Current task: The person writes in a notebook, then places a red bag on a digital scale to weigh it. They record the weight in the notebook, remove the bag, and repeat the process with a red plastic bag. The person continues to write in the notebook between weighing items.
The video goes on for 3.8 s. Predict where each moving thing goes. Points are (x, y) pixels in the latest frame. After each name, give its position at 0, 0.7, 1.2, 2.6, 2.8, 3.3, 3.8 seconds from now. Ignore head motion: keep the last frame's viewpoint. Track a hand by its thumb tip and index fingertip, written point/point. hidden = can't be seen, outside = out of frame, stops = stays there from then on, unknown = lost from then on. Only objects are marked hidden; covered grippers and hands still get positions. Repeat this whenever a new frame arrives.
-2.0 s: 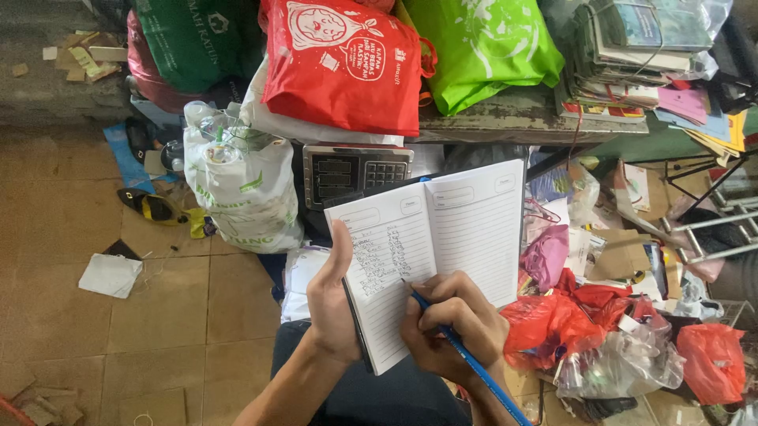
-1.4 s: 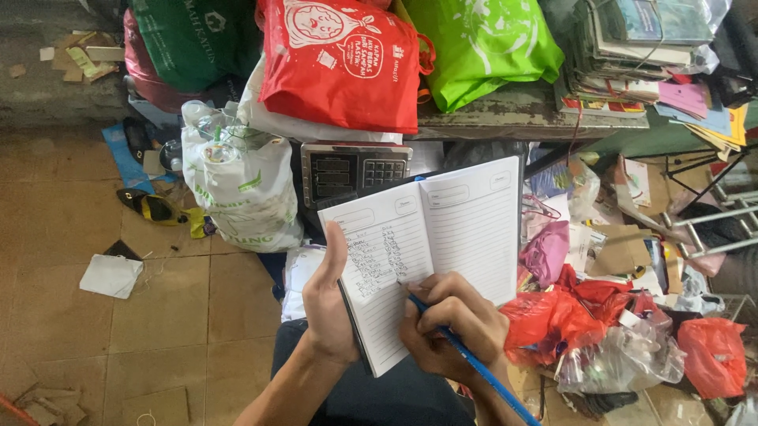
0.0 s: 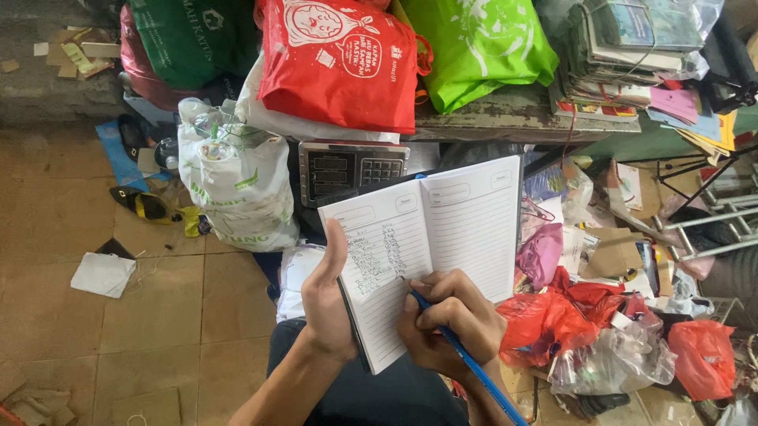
black-covered lined notebook: (426, 251) (426, 251) (423, 250) (379, 289) (365, 293) (404, 261) (469, 228)
blue pen: (464, 353) (464, 352) (461, 351) (376, 290) (361, 288) hidden hidden
left hand: (326, 226)/(401, 223) (327, 228)/(399, 223) (323, 228)/(397, 226) (313, 239)/(361, 250) (339, 244)/(378, 260) (383, 234)/(385, 234) (448, 206)/(438, 218)
right hand: (408, 292)/(430, 322) (413, 292)/(433, 321) (412, 288)/(432, 315) (423, 282)/(477, 230) (399, 305)/(427, 258) (408, 293)/(435, 253) (488, 256)/(492, 245)

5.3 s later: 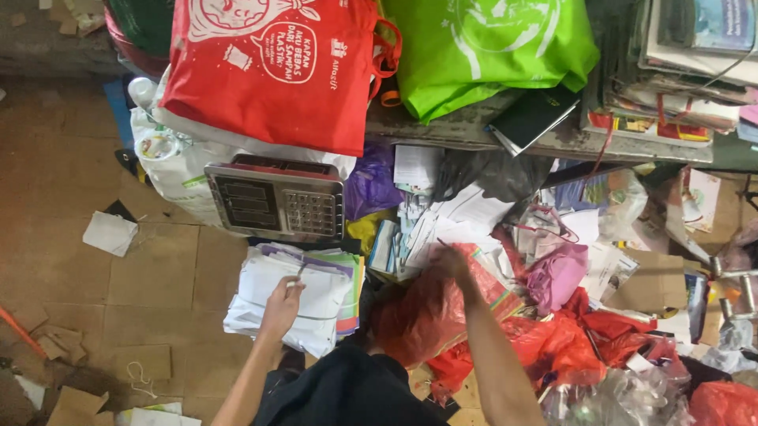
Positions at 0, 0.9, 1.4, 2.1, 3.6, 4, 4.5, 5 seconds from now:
tied bundle of white papers: (291, 301) (294, 299) (291, 307) (286, 299) (327, 329) (419, 264) (453, 224) (453, 224)
tied paper bundle with colorful map cover: (348, 292) (348, 292) (348, 292) (348, 292) (348, 292) (348, 292) (348, 292) (281, 290)
left hand: (299, 283)/(297, 280) (243, 332)/(243, 312) (189, 340)/(184, 329) (259, 325)/(265, 305) (255, 318)/(255, 300) (277, 321)/(276, 305) (277, 322)/(276, 310) (266, 313)/(269, 303)
right hand: (453, 244)/(450, 242) (336, 338)/(339, 335) (280, 334)/(293, 320) (271, 321)/(277, 306) (327, 324)/(332, 337) (417, 263)/(420, 270) (382, 274)/(381, 270) (285, 320)/(294, 307)

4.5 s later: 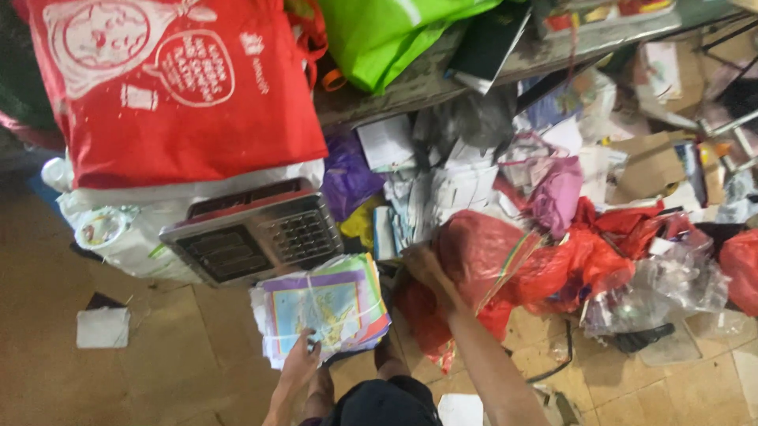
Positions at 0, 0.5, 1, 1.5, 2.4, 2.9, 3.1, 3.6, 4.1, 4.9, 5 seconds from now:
tied paper bundle with colorful map cover: (320, 310) (323, 310) (325, 308) (323, 309) (349, 326) (420, 279) (451, 224) (496, 201) stops
left hand: (319, 344)/(313, 332) (305, 340)/(304, 329) (301, 346)/(303, 339) (290, 349)/(291, 343) (303, 347)/(300, 343) (379, 289)/(376, 271) (385, 268)/(381, 258) (378, 305)/(375, 300) (386, 301)/(388, 298) (208, 266)/(179, 219) (216, 262)/(179, 210)
right hand: (405, 257)/(402, 253) (326, 339)/(331, 323) (332, 331)/(332, 321) (318, 332)/(324, 340) (350, 345)/(354, 352) (427, 283)/(430, 294) (465, 230)/(461, 240) (438, 273)/(434, 274) (431, 328)/(424, 330) (424, 366)/(416, 357) (424, 375)/(418, 364)

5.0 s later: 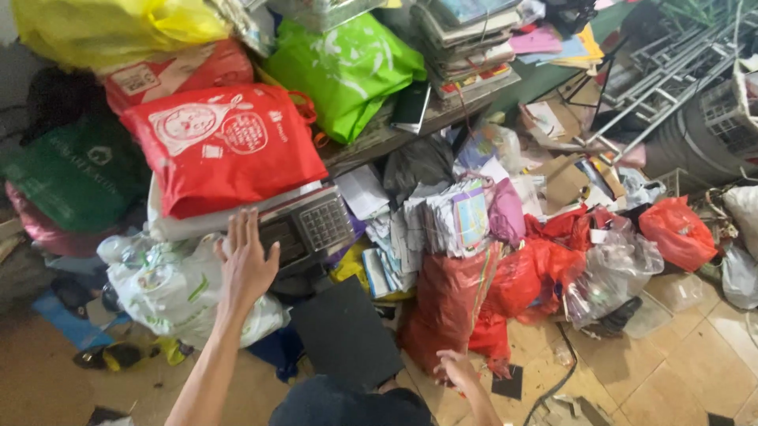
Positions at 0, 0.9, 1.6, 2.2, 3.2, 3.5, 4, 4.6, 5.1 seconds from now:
red tote bag with white globe print: (225, 147) (225, 147) (225, 147) (241, 144) (209, 133) (149, 136) outside (271, 396) (347, 353)
left hand: (277, 244)/(251, 210) (277, 241)/(251, 205) (286, 238)/(246, 208) (283, 233)/(250, 202) (276, 233)/(256, 212) (231, 268)/(226, 257) (118, 368)/(146, 320) outside/(255, 425) (293, 384)/(304, 396)
right hand: (443, 357)/(436, 352) (371, 238)/(368, 235) (309, 112)/(310, 119) (299, 99)/(296, 106) (249, 32)/(248, 41) (106, 29)/(136, 36) outside (255, 386)/(282, 386) (369, 313)/(378, 319)

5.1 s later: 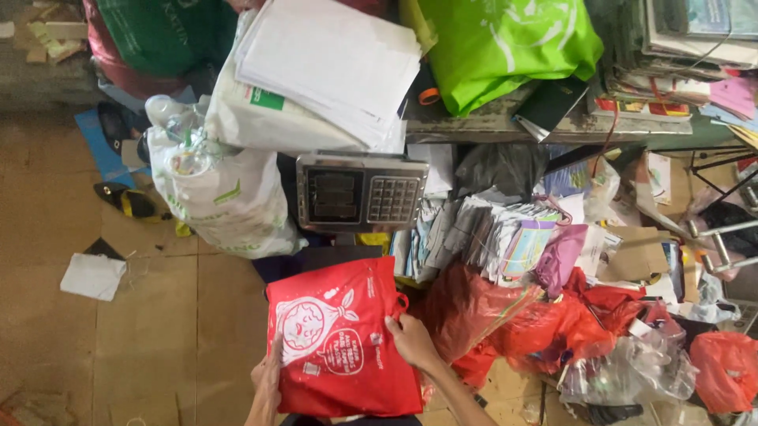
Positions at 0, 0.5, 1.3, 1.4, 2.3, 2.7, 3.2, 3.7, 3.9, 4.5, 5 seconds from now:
red tote bag with white globe print: (343, 337) (343, 305) (349, 301) (341, 308) stops
left hand: (279, 338)/(283, 350) (295, 336)/(290, 330) (333, 326)/(315, 306) (331, 326)/(316, 304) (314, 240)/(277, 208) (332, 232)/(304, 172) (313, 241)/(321, 164) (303, 241)/(313, 164) (311, 237)/(297, 174) (324, 243)/(325, 157) (320, 246)/(326, 155)
right hand: (388, 317)/(393, 326) (396, 327)/(403, 320) (389, 298)/(396, 286) (407, 279)/(409, 267) (396, 226)/(413, 200) (393, 244)/(417, 210) (387, 253)/(406, 207) (366, 275)/(386, 234) (369, 319)/(379, 285) (367, 260)/(391, 203) (374, 248)/(389, 195)

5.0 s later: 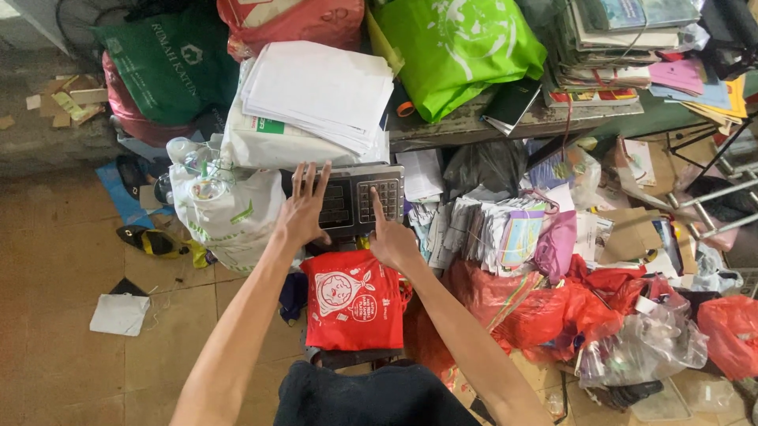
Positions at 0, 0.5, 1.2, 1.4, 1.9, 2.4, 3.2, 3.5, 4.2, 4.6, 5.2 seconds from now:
right hand: (375, 238)/(382, 190) (377, 245)/(374, 193) (380, 247)/(391, 202) (387, 255)/(389, 203) (379, 255)/(371, 203) (374, 243)/(381, 195) (376, 252)/(377, 199) (379, 256)/(379, 201) (388, 258)/(386, 205) (380, 254)/(388, 201) (380, 261)/(375, 206)

